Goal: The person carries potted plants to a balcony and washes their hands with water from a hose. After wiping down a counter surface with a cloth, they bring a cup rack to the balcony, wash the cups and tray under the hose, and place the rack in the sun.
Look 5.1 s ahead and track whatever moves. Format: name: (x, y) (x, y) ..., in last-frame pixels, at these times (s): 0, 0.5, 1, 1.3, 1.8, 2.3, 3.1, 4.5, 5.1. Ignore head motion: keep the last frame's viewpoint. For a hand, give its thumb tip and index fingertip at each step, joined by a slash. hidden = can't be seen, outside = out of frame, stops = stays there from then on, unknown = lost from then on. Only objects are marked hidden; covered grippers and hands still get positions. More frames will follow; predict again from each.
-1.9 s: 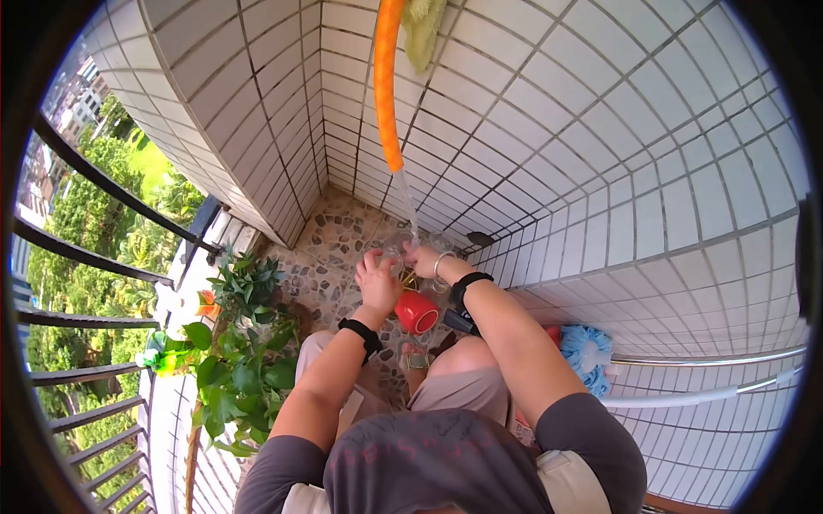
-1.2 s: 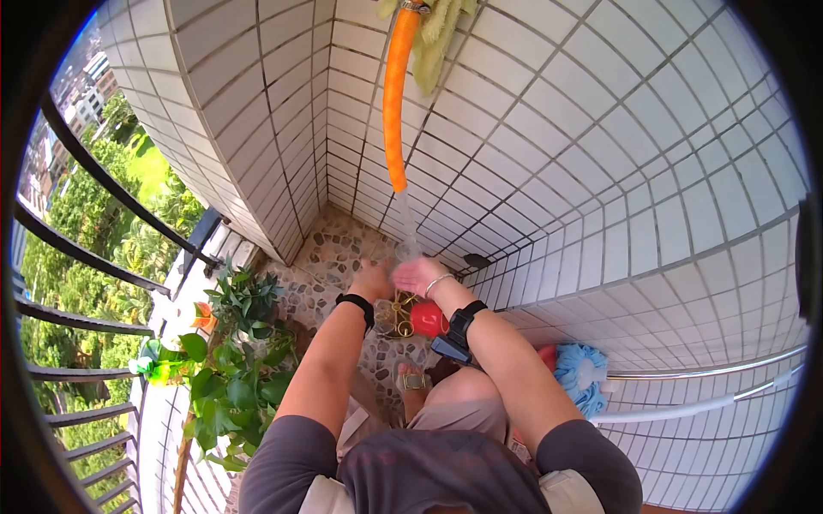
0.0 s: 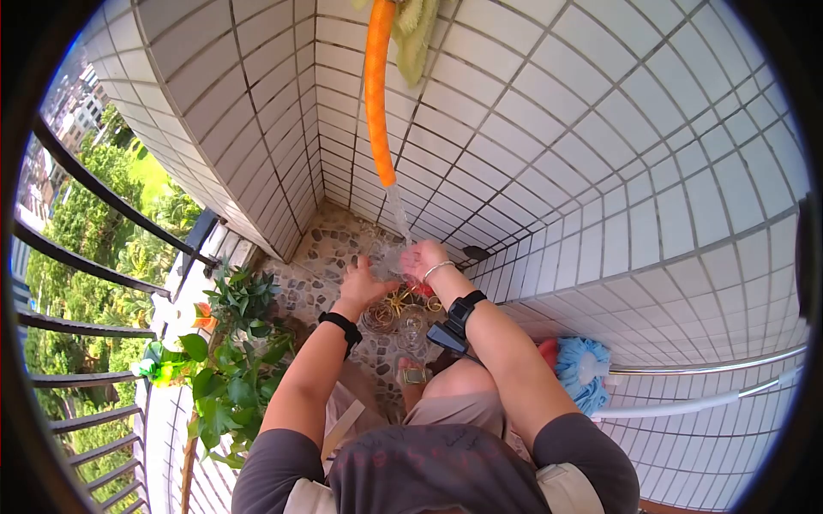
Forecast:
red cup: (422, 285) (402, 258) (407, 271) (397, 263) (385, 268) (382, 271) (385, 286) (394, 270) (409, 322)
left hand: (386, 282)/(367, 250) (383, 272)/(370, 246) (391, 273)/(370, 242) (385, 269)/(358, 239) (391, 282)/(385, 246) (397, 284)/(385, 268) (392, 302)/(378, 259) (402, 290)/(387, 257) (386, 284)/(352, 259)
right hand: (412, 241)/(407, 244) (402, 255)/(395, 263) (421, 244)/(411, 244) (411, 250)/(400, 249) (409, 243)/(398, 257) (399, 254)/(394, 265) (412, 240)/(402, 244) (410, 249)/(404, 255) (392, 255)/(388, 259)

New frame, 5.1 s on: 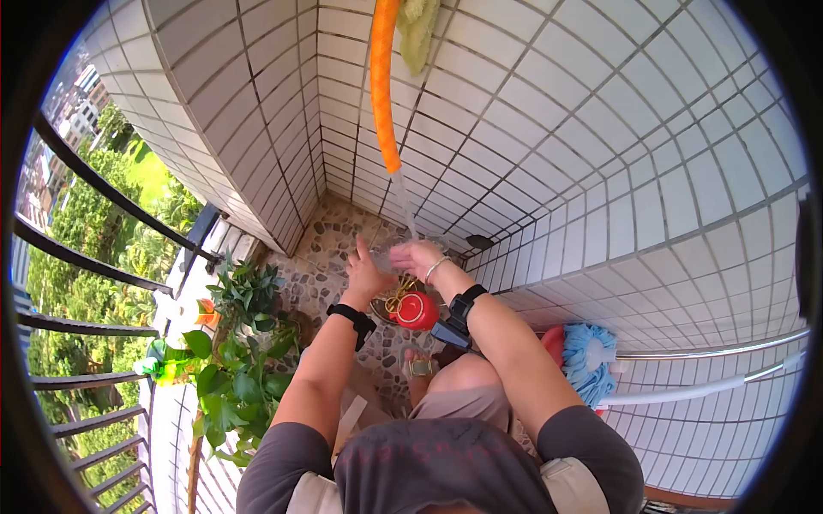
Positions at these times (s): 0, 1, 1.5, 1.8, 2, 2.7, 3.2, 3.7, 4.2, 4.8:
red cup: (415, 311) (394, 296) stops
clear stemmed glass: (383, 261) (380, 247) (396, 253) (392, 240) (369, 229) (393, 244) (413, 251) (416, 254) hidden hidden
purple-tinted stemmed glass: hidden hidden hidden hidden hidden (435, 255) (436, 261) (443, 257) (429, 245) (415, 228)
left hand: (391, 274)/(356, 249) (364, 238)/(370, 239) (382, 235)/(392, 237) (374, 225)/(369, 220) (372, 225)/(362, 201) (393, 254)/(391, 228) (409, 246)/(407, 223) (405, 268)/(404, 234) (423, 242)/(420, 239) (423, 248)/(421, 231)
right hand: (397, 244)/(392, 248) (393, 238)/(400, 237) (397, 247)/(387, 238) (405, 245)/(400, 235) (418, 241)/(416, 235) (438, 257)/(444, 246) (429, 274)/(447, 244) (435, 274)/(459, 243) (438, 223)/(413, 235) (435, 203)/(406, 220)

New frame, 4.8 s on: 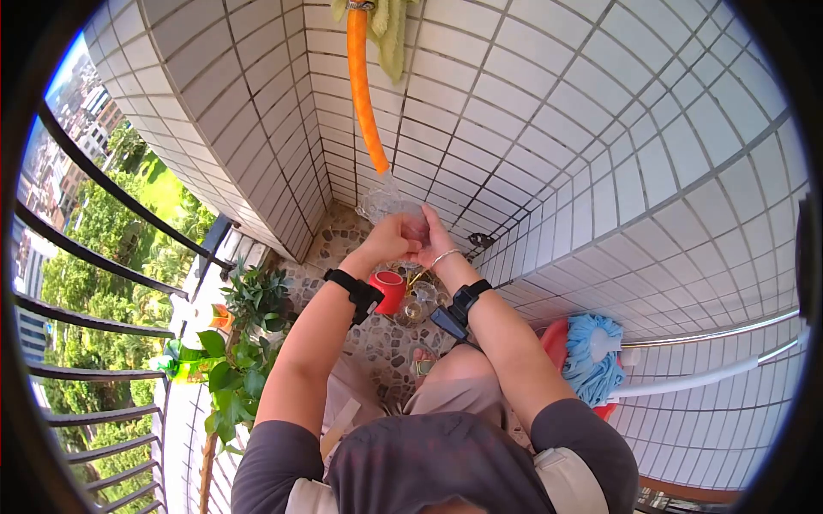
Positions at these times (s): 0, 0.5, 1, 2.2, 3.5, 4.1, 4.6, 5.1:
purple-tinted stemmed glass: (409, 225) (453, 249) (443, 256) hidden (439, 261) hidden hidden hidden
clear stemmed glass: (411, 310) (418, 310) (425, 310) (400, 229) (434, 303) (421, 307) (409, 308) (409, 308)
clear stemmed glass: hidden hidden hidden hidden (458, 283) (420, 233) (407, 231) (412, 223)
left hand: (417, 243)/(415, 228) (428, 299)/(435, 284) (421, 311)/(431, 294) (392, 235)/(402, 229) (438, 312)/(452, 294) (422, 298)/(415, 280) (413, 218)/(408, 221) (399, 223)/(401, 221)
right hand: (426, 201)/(401, 219) (442, 248)/(473, 238) (438, 263)/(451, 250) (399, 234)/(401, 228) (450, 281)/(456, 262) (435, 239)/(428, 236) (421, 224)/(419, 226) (429, 220)/(425, 198)

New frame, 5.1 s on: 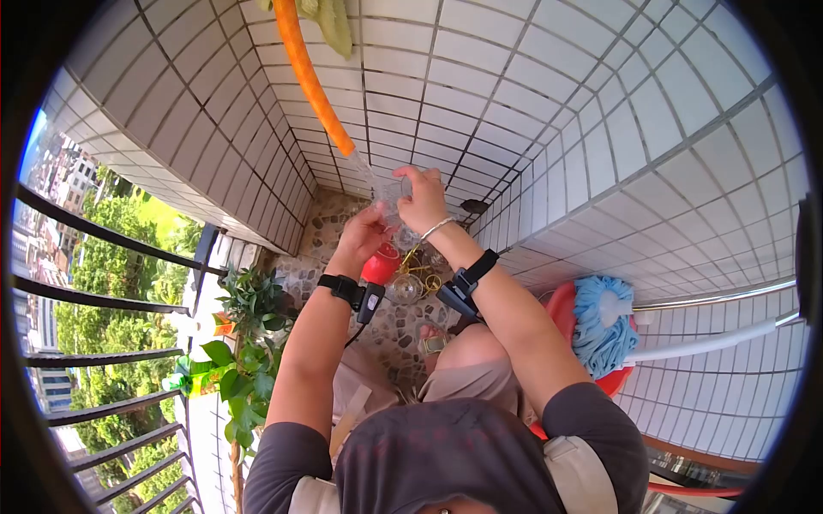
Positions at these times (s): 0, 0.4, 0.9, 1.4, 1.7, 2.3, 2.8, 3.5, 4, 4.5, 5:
gold wire cup rack: (411, 266) (411, 266) (411, 266) (378, 267) (365, 276) (367, 278) (364, 280) (356, 278) (387, 264) (397, 261) (411, 236)
red cup: (379, 263) (379, 263) (379, 263) (341, 271) (325, 275) (326, 278) (323, 282) (312, 286) (342, 280) (359, 276) (388, 227)
clear stemmed glass: (406, 288) (406, 288) (406, 288) (413, 286) (417, 288) (413, 289) (420, 290) (413, 290) (441, 283) (445, 281) (430, 276)
clear stemmed glass: (392, 202) (432, 252) (431, 264) hidden hidden hidden hidden hidden (465, 264) (466, 262) (456, 255)
left hand: (380, 203)/(383, 200) (418, 252)/(414, 245) (373, 235)/(375, 234) (389, 294)/(389, 296) (384, 294)/(381, 294) (385, 296)/(377, 294) (382, 295)/(382, 300) (372, 287)/(371, 297) (372, 283)/(370, 286) (377, 282)/(373, 280) (403, 244)/(399, 242)
right hand: (409, 196)/(401, 173) (442, 254)/(441, 237) (427, 292)/(428, 267) (392, 276)/(403, 237) (397, 275)/(393, 242) (397, 272)/(392, 244) (395, 274)/(391, 245) (394, 270)/(390, 246) (443, 240)/(443, 232) (474, 273)/(476, 280) (437, 283)/(432, 284)

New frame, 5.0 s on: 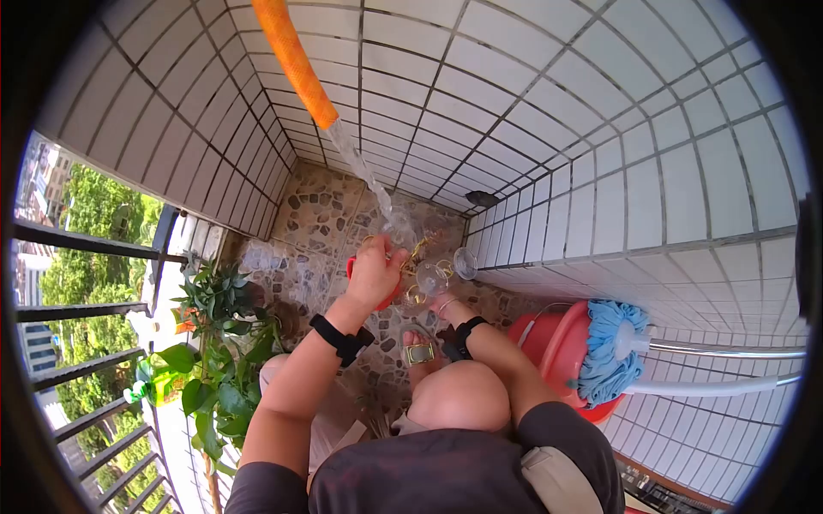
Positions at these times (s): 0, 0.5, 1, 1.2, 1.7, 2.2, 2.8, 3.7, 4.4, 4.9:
gold wire cup rack: (414, 263) (427, 258) (415, 270) (406, 265) (362, 277) (298, 302) (296, 299) (298, 281) (311, 262) (296, 262)
red cup: (385, 290) (375, 269) (387, 306) (375, 300) (331, 305) (266, 345) (274, 357) (276, 353) (307, 319) (291, 337)
round translucent gray tray: hidden hidden hidden hidden hidden (313, 267) (415, 225) (418, 285) (391, 294) (400, 241)
purple-tinted stemmed glass: hidden (452, 237) (442, 241) (438, 240) (395, 251) (319, 261) (306, 236) (286, 226) (307, 213) (282, 216)
clear stemmed glass: (426, 288) (428, 293) (415, 313) (402, 310) (359, 322) (306, 359) (320, 348) (322, 329) (343, 298) (331, 303)
clear stemmed glass: (460, 265) (465, 276) (453, 288) (442, 290) (405, 306) (342, 329) (342, 276) (340, 242) (352, 225) (333, 217)
left hand: (395, 246)/(390, 242) (430, 250)/(415, 269) (403, 259)/(396, 280) (383, 252)/(380, 278) (332, 264)/(330, 292) (241, 300)/(242, 336) (250, 292)/(245, 328) (264, 277)/(263, 306) (294, 266)/(289, 292) (270, 264)/(266, 294)
right hand: (429, 281)/(422, 281) (435, 278)/(428, 276) (402, 275)/(395, 280) (401, 273)/(386, 280) (359, 289)/(365, 289) (339, 266)/(344, 267) (432, 254)/(433, 247) (431, 270)/(445, 264) (391, 330)/(374, 315) (400, 224)/(407, 232)

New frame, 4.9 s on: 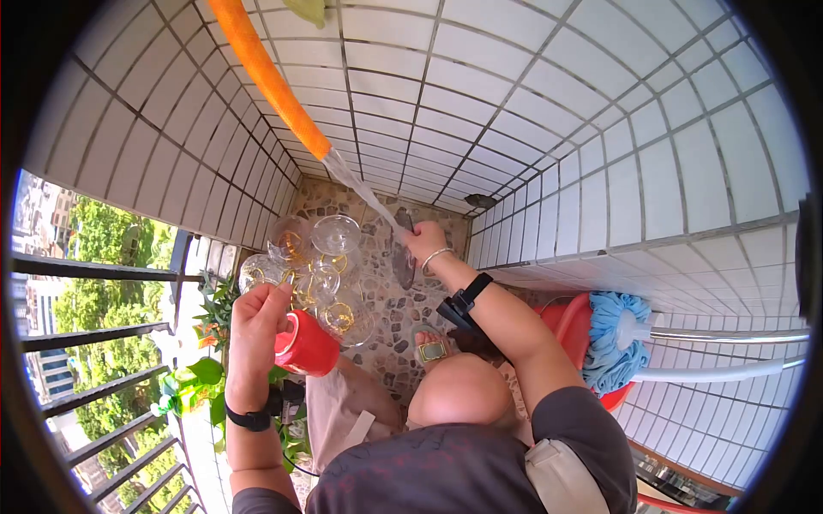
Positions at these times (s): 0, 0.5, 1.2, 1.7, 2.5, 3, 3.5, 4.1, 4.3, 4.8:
gold wire cup rack: (306, 279) (283, 299) (216, 389) (194, 388) (244, 327) (337, 280) (353, 269) (347, 263) (349, 261) (341, 265)
red cup: (306, 344) (286, 373) (236, 456) (210, 456) (234, 404) (312, 354) (334, 331) (327, 323) (328, 322) (319, 323)
round translucent gray tray: (404, 248) (389, 242) outside (305, 237) (402, 301) (424, 284) (412, 289) (434, 264) (440, 264) (422, 282)
purple-tinted stemmed glass: (291, 239) (259, 255) (184, 345) (166, 347) (214, 266) (316, 224) (351, 222) (343, 215) (342, 214) (330, 210)
clear stemmed glass: (339, 312) (318, 331) (262, 424) (234, 427) (276, 372) (350, 328) (374, 312) (364, 306) (361, 304) (352, 304)
clear stemmed glass: (336, 236) (313, 245) (237, 338) (210, 345) (261, 264) (352, 236) (387, 238) (378, 233) (373, 229) (350, 231)
left hand: (283, 282)/(282, 309) (263, 299)/(261, 328) (194, 381)/(205, 407) (164, 387)/(175, 416) (176, 317)/(176, 348) (272, 280)/(262, 310) (318, 265)/(306, 293) (308, 257)/(300, 281) (304, 258)/(293, 284) (284, 262)/(278, 285)
right hand: (403, 233)/(410, 239) (402, 239)/(392, 232) unknown

